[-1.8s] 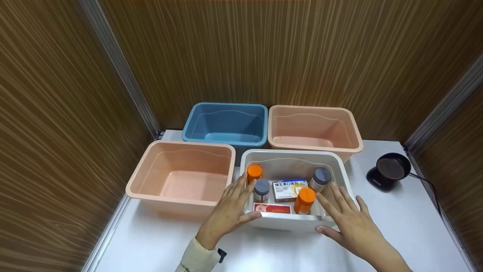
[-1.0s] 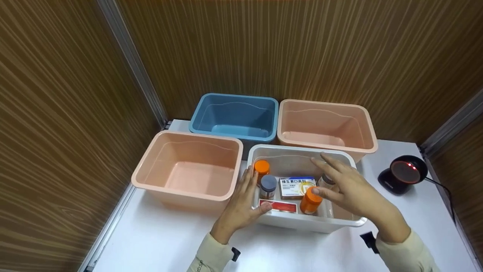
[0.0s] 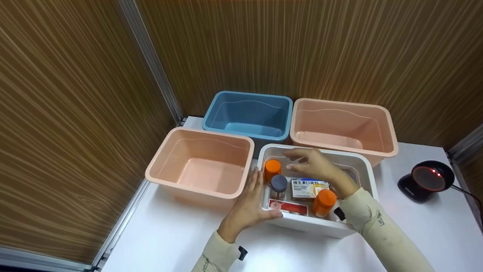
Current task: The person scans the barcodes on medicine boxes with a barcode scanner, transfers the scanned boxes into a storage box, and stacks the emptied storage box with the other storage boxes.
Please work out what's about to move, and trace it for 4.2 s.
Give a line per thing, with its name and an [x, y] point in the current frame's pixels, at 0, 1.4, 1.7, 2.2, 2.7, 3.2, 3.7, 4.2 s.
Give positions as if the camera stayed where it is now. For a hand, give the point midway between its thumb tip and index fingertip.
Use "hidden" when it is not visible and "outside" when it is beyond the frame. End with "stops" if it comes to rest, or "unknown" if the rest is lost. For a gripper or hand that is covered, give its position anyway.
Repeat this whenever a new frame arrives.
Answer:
clear bottle with gray cap: [278, 187] [278, 188] [280, 189] [280, 188] [285, 173] [309, 150] [345, 147] [392, 158]
right hand: [289, 160] [280, 182] [281, 185] [281, 185] [287, 164] [312, 137] [349, 129] [396, 137]

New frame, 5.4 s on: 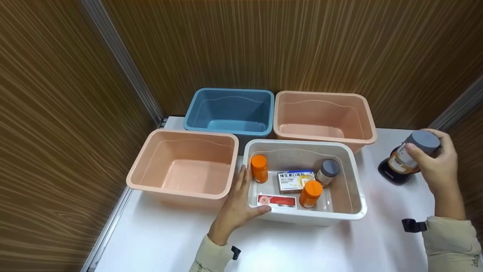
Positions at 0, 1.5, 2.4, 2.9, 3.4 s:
clear bottle with gray cap: [411, 153] [400, 170] [381, 136] [346, 117] [318, 103]
right hand: [416, 137] [407, 158] [389, 122] [350, 103] [319, 91]

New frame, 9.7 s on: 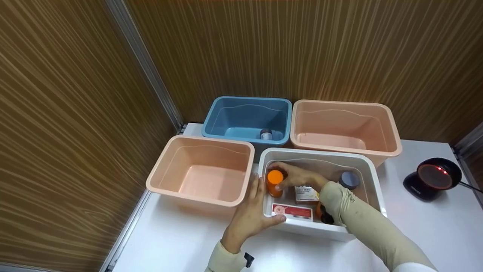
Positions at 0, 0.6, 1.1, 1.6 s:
orange medicine bottle: [275, 184] [276, 183] [274, 176] [277, 161]
right hand: [275, 177] [276, 179] [274, 171] [279, 153]

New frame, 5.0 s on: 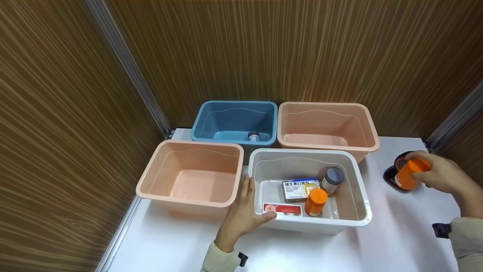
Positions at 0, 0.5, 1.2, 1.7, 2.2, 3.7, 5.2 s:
orange medicine bottle: [411, 174] [409, 177] [407, 171] [407, 168] [405, 166] [418, 184] [409, 174]
right hand: [413, 166] [413, 161] [411, 162] [414, 155] [414, 157] [424, 169] [415, 163]

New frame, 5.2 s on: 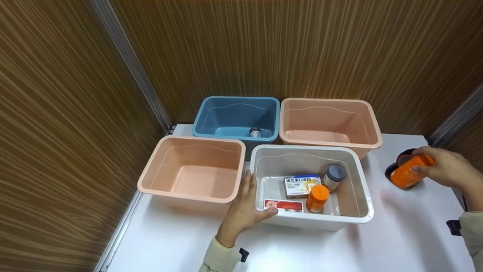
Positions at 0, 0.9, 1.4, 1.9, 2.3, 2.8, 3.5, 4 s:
orange medicine bottle: [411, 172] [407, 168] [398, 182] [408, 173] [412, 168] [410, 158] [389, 130] [362, 119]
right hand: [418, 160] [412, 162] [404, 177] [411, 165] [420, 156] [416, 143] [403, 116] [373, 104]

